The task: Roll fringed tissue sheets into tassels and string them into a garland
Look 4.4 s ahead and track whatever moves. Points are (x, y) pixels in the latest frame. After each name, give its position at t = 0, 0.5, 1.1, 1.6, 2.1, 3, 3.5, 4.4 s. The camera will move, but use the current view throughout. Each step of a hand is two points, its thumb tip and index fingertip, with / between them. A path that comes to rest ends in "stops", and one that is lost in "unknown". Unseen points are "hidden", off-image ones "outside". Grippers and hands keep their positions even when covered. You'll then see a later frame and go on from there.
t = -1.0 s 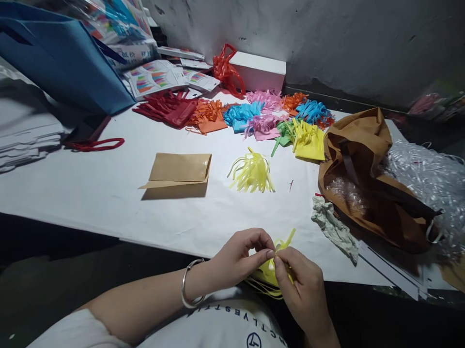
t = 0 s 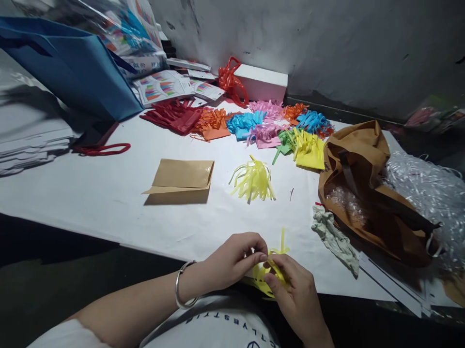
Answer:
yellow tissue tassel: (264, 275) (254, 261) (239, 180) stops
stack of green fringed sheets: (286, 143) (286, 143) (285, 138) (289, 134) (303, 121) (290, 212) (270, 247) (258, 240)
left hand: (270, 257)/(265, 264) (249, 209)/(247, 218) (282, 153)/(282, 150) (299, 117)/(297, 116) (316, 80)/(314, 85) (296, 168)/(288, 175) (275, 260)/(280, 228) (253, 235)/(255, 231)
right hand: (268, 269)/(263, 266) (264, 237)/(260, 237) (276, 207)/(273, 202) unknown

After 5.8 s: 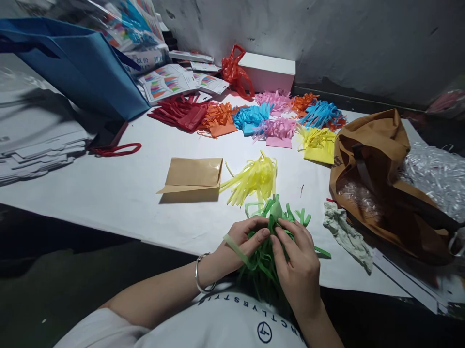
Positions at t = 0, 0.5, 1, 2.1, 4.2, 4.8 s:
stack of green fringed sheets: (272, 238) (273, 239) (274, 240) (283, 242) (303, 130) (303, 130)
left hand: (269, 231)/(273, 227) (272, 235)/(274, 228) (276, 233)/(274, 231) (268, 235)/(284, 233) (325, 165)/(329, 152) (299, 287)/(298, 256)
right hand: (276, 238)/(272, 229) (283, 235)/(279, 239) (278, 235)/(284, 247) (316, 224)/(302, 215) (348, 239)/(341, 231) (358, 244)/(343, 218)

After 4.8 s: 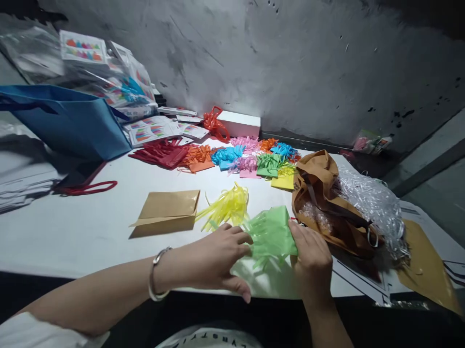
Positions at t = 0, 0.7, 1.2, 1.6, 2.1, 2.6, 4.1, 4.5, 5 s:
green fringed tissue sheet: (272, 234) (262, 261) (264, 257) (239, 259) (246, 255) (240, 254) (237, 246) (236, 246) (236, 254)
left hand: (256, 282)/(257, 259) (255, 282)/(280, 294) (224, 270)/(231, 260) (219, 287)/(233, 264) (235, 283)/(242, 268) (229, 273)/(231, 275) (228, 244)/(223, 248) (221, 244)/(233, 236) (225, 258)/(226, 259)
right hand: (298, 241)/(285, 222) (292, 250)/(276, 236) (297, 264)/(283, 251) (249, 279)/(244, 263) (276, 278)/(273, 263) (249, 279)/(245, 265) (246, 255)/(240, 251) (245, 256)/(241, 255) (248, 259)/(246, 261)

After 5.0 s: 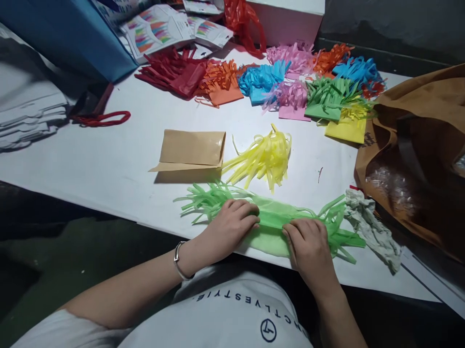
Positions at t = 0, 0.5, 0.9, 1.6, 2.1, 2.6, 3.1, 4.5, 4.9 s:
green fringed tissue sheet: (271, 219) (269, 217) (267, 221) (273, 222) (265, 220) (274, 224) (278, 220) (413, 289) (420, 279)
left hand: (258, 223)/(258, 222) (255, 212)/(253, 213) (262, 219)/(261, 224) (257, 214)/(252, 217) (262, 220)/(262, 223) (260, 218)/(259, 222) (269, 220)/(262, 225) outside/(401, 281) outside/(429, 257)
right hand: (287, 229)/(283, 229) (286, 219)/(282, 216) (273, 226)/(268, 223) (288, 220)/(290, 222) (268, 225)/(265, 224) (288, 228)/(286, 228) (283, 230)/(276, 227) (450, 296)/(437, 278) (426, 263)/(447, 250)

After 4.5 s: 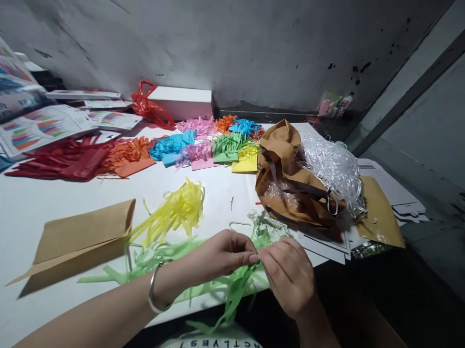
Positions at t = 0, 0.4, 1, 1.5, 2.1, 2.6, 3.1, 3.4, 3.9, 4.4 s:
green fringed tissue sheet: (247, 271) (260, 262) (267, 259) (265, 261) (261, 265) (240, 281) (228, 296) (224, 297) (217, 268) (193, 216)
green fringed tissue sheet: (156, 263) (156, 263) (156, 263) (156, 263) (156, 263) (156, 263) (156, 263) (156, 263) (156, 263) (193, 270)
left hand: (264, 259)/(253, 268) (280, 236)/(273, 240) (280, 198)/(283, 200) (287, 197)/(285, 194) (266, 245)/(261, 242) (233, 277)/(229, 271) (216, 289)/(221, 290) (216, 287)/(213, 290) (182, 245)/(182, 250) (195, 278)/(204, 264)
right hand: (267, 262)/(256, 255) (275, 245)/(272, 232) (289, 238)/(283, 245) (284, 242)/(279, 248) (274, 249)/(268, 248) (240, 273)/(234, 283) (227, 288)/(221, 298) (222, 287)/(216, 293) (219, 273)/(221, 253) (197, 298)/(188, 280)

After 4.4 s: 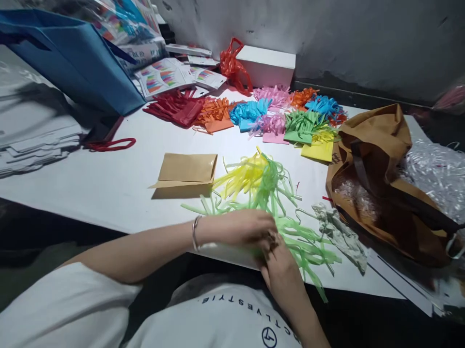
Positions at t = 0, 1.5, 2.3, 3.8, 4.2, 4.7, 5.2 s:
green fringed tissue sheet: (275, 237) (264, 244) (265, 238) (258, 239) (255, 236) (254, 243) (260, 243)
left hand: (269, 242)/(277, 234) (248, 267)/(255, 266) (251, 229)/(243, 236) (244, 230)/(240, 236) (247, 227)/(241, 230) (244, 239)/(248, 245) (246, 234)/(242, 237)
right hand: (261, 256)/(256, 239) (268, 273)/(260, 264) (277, 236)/(278, 231) (273, 243)/(273, 249) (262, 245)/(258, 241) (263, 248)/(258, 248) (272, 240)/(273, 240)

